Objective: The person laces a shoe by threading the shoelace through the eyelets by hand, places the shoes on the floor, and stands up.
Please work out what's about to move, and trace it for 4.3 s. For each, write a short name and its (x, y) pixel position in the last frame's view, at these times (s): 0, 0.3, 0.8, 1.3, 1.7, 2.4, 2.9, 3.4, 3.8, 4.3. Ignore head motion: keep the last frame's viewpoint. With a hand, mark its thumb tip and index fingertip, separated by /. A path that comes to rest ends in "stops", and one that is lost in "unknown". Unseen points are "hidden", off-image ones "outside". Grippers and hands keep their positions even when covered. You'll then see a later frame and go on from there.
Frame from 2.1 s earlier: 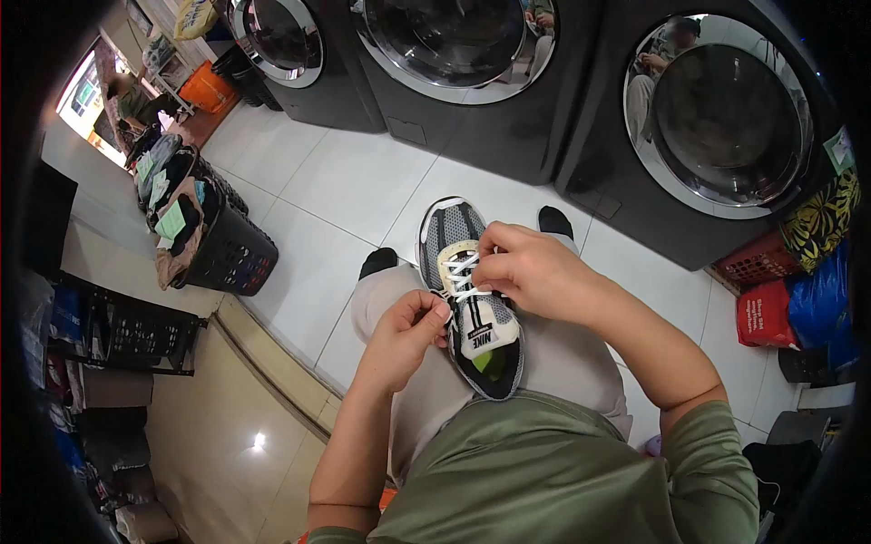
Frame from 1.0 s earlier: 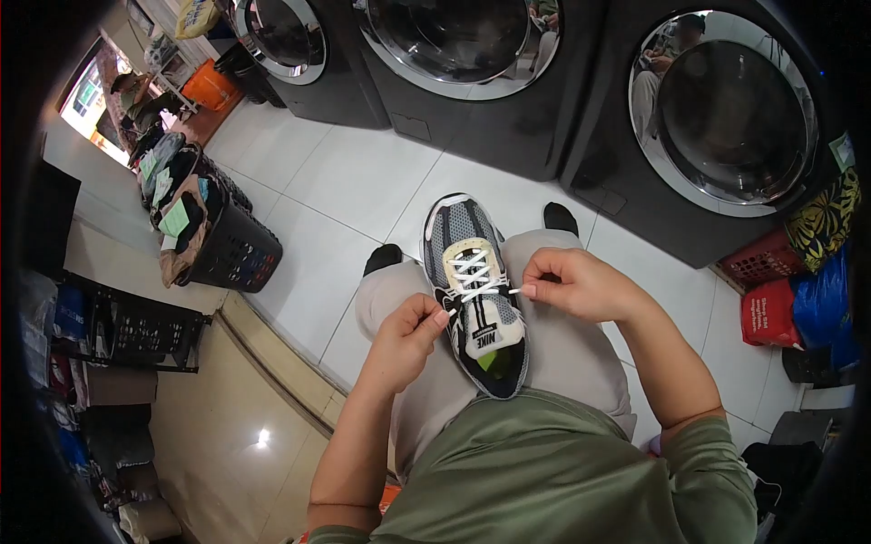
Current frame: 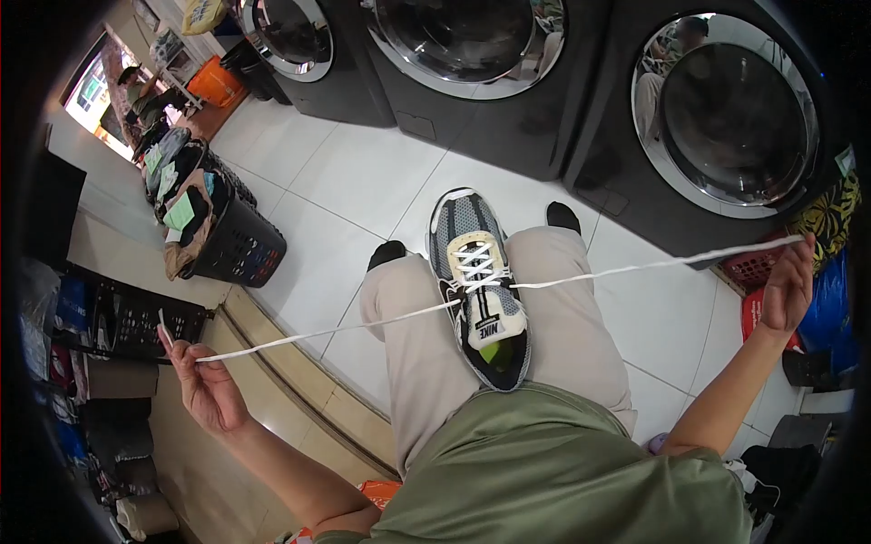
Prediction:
left hand: (182, 360)/(167, 335) (201, 310)/(200, 296) (489, 337)/(502, 333) (507, 309)/(504, 297) (515, 311)/(511, 303) (492, 343)/(460, 292) (465, 349)/(452, 305) (470, 347)/(478, 313) (469, 350)/(476, 315) (473, 342)/(458, 301)
right hand: (809, 261)/(808, 232) (643, 262)/(641, 256) (529, 314)/(531, 298) (534, 311)/(527, 294) (534, 314)/(527, 294) (628, 273)/(624, 271) (709, 295)/(708, 292) (549, 316)/(544, 299) (545, 314)/(549, 306) (536, 294)/(524, 262)

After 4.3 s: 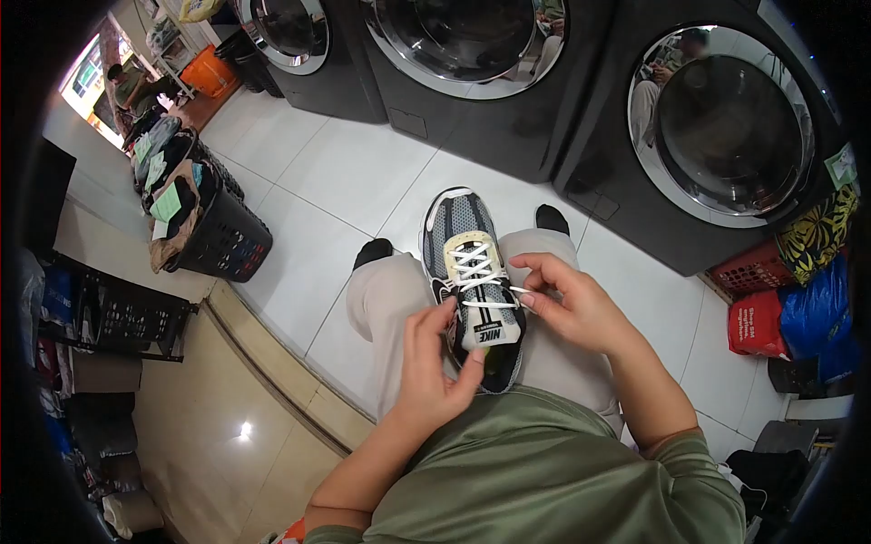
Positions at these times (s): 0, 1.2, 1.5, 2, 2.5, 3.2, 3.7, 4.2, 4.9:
left hand: (468, 344)/(455, 302) (434, 326)/(437, 309) (434, 326)/(438, 309) (434, 325)/(438, 308) (438, 328)/(440, 310) (299, 324)/(303, 322) (240, 368)/(240, 367) (447, 317)/(441, 339) (440, 330)/(432, 328)
right hand: (533, 296)/(521, 264) (581, 232)/(571, 223) (477, 321)/(477, 315) (469, 327)/(473, 323) (464, 328)/(468, 326) (546, 339)/(517, 286) (526, 307)/(521, 285) (483, 321)/(477, 313) (511, 316)/(507, 301)

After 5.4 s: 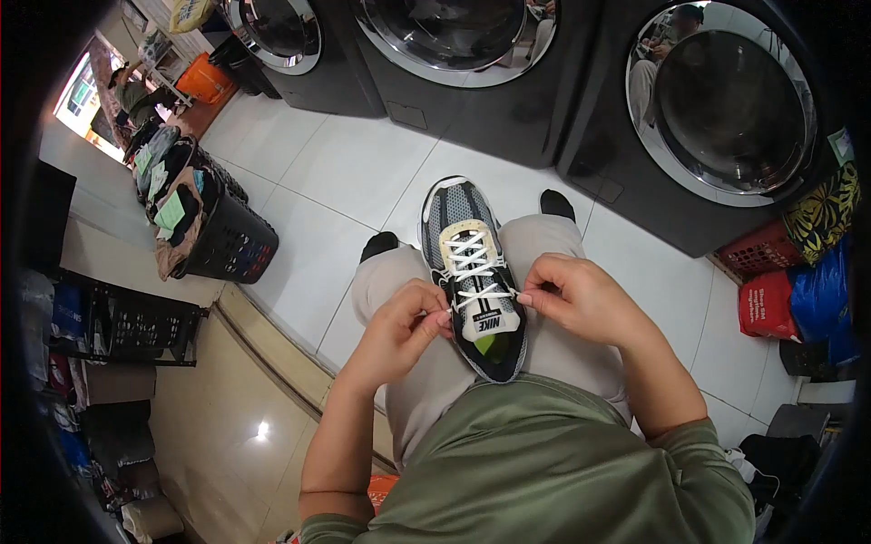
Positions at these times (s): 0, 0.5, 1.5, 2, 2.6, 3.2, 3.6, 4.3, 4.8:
left hand: (448, 315)/(443, 317) (447, 315)/(439, 307) (447, 308)/(447, 314) (453, 309)/(452, 319) (433, 335)/(430, 352) (178, 382)/(165, 352) (412, 312)/(413, 303) (512, 312)/(505, 309) (503, 317)/(509, 303)
right hand: (525, 301)/(537, 294) (478, 306)/(479, 299) (516, 289)/(523, 280) (528, 298)/(537, 295) (550, 273)/(558, 265) (523, 319)/(527, 298) (531, 307)/(526, 292) stops

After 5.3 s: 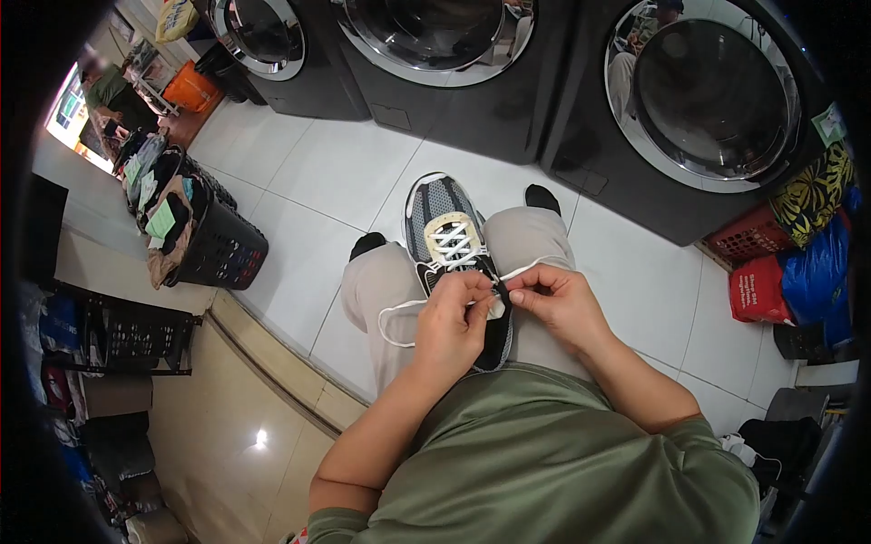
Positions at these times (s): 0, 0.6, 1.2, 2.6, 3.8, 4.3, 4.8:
grey and black Nike sneaker: (459, 265) (456, 265) (430, 276) (452, 303) (490, 284) (507, 281) (480, 275)
white shoelace: (456, 249) (454, 249) (431, 260) (459, 280) (486, 270) (499, 266) (474, 261)
left hand: (486, 301)/(484, 285) (489, 294)/(486, 280) (169, 421)/(154, 412) (442, 283)/(445, 290) (458, 308)/(447, 307) (363, 275)/(380, 279) (189, 333)/(205, 331)
right hand: (511, 296)/(507, 288) (516, 293)/(512, 287) (557, 280)/(541, 259) (700, 104)/(648, 62) (532, 302)/(529, 283) (520, 269)/(514, 265) (667, 233)/(656, 228)

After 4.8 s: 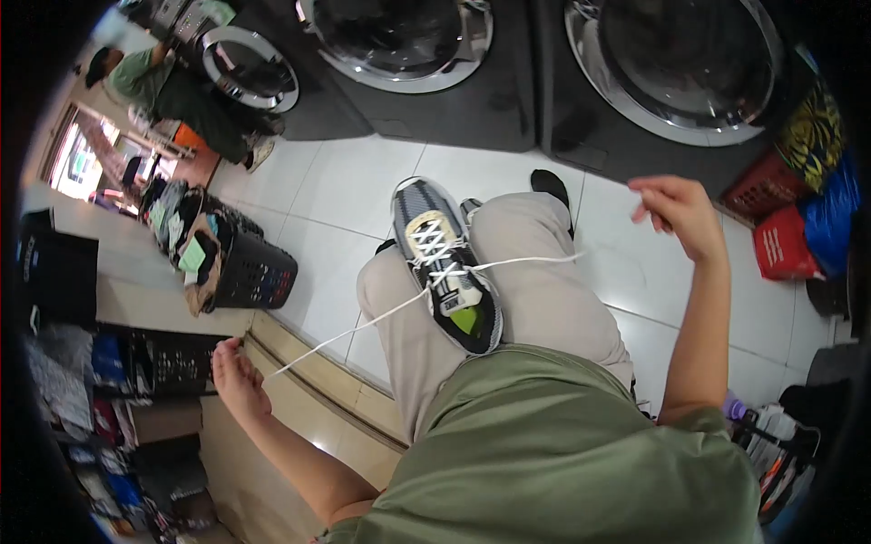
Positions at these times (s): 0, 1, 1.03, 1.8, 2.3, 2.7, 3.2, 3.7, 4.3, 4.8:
grey and black Nike sneaker: (444, 265) (423, 266) (421, 267) (433, 258) (437, 260) (439, 258) (437, 256) (438, 264) stops
white shoelace: (437, 253) (420, 254) (419, 254) (430, 246) (431, 247) (430, 246) (430, 245) (433, 253) stops
left hand: (220, 344)/(234, 342) (349, 335)/(360, 342) (326, 341)/(340, 350) (446, 285)/(442, 279) (461, 289)/(455, 285) (470, 284)/(461, 281) (475, 284)/(469, 278) (452, 312)/(400, 264) (448, 312)/(426, 274) (444, 319)/(412, 277)
right hand: (643, 195)/(633, 192) (657, 191)/(647, 187) (655, 188)/(646, 184) (490, 278)/(486, 273) (493, 272)/(484, 270) (494, 274)/(486, 271) (493, 273)/(487, 271) (599, 226)/(595, 229) (616, 254)/(615, 232) (521, 254)/(504, 237)

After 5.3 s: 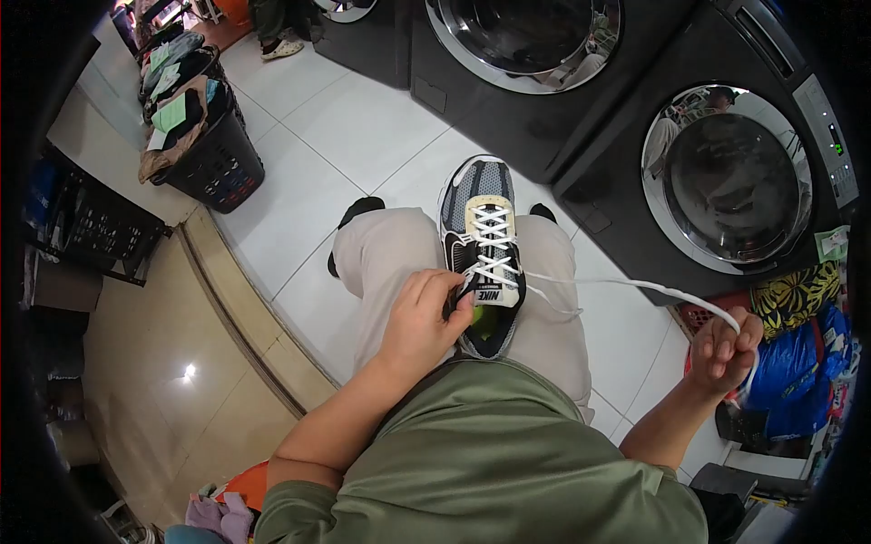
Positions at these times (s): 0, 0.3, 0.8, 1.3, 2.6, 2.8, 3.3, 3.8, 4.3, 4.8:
left hand: (467, 297)/(458, 279) (461, 294)/(455, 280) (453, 286)/(453, 276) (451, 290)/(452, 281) (455, 294)/(454, 280) (451, 291)/(449, 280) (442, 281)/(445, 273) (463, 309)/(464, 295) (465, 306)/(459, 289) (453, 285)/(454, 279)
right hand: (748, 373)/(741, 352) (775, 286)/(775, 258) (490, 289)/(495, 281) (477, 298)/(482, 289) (484, 297)/(488, 294) (477, 295)/(483, 290) (475, 291)/(483, 289) (488, 292)/(493, 284) (487, 292)/(488, 283) (477, 288)/(482, 280)

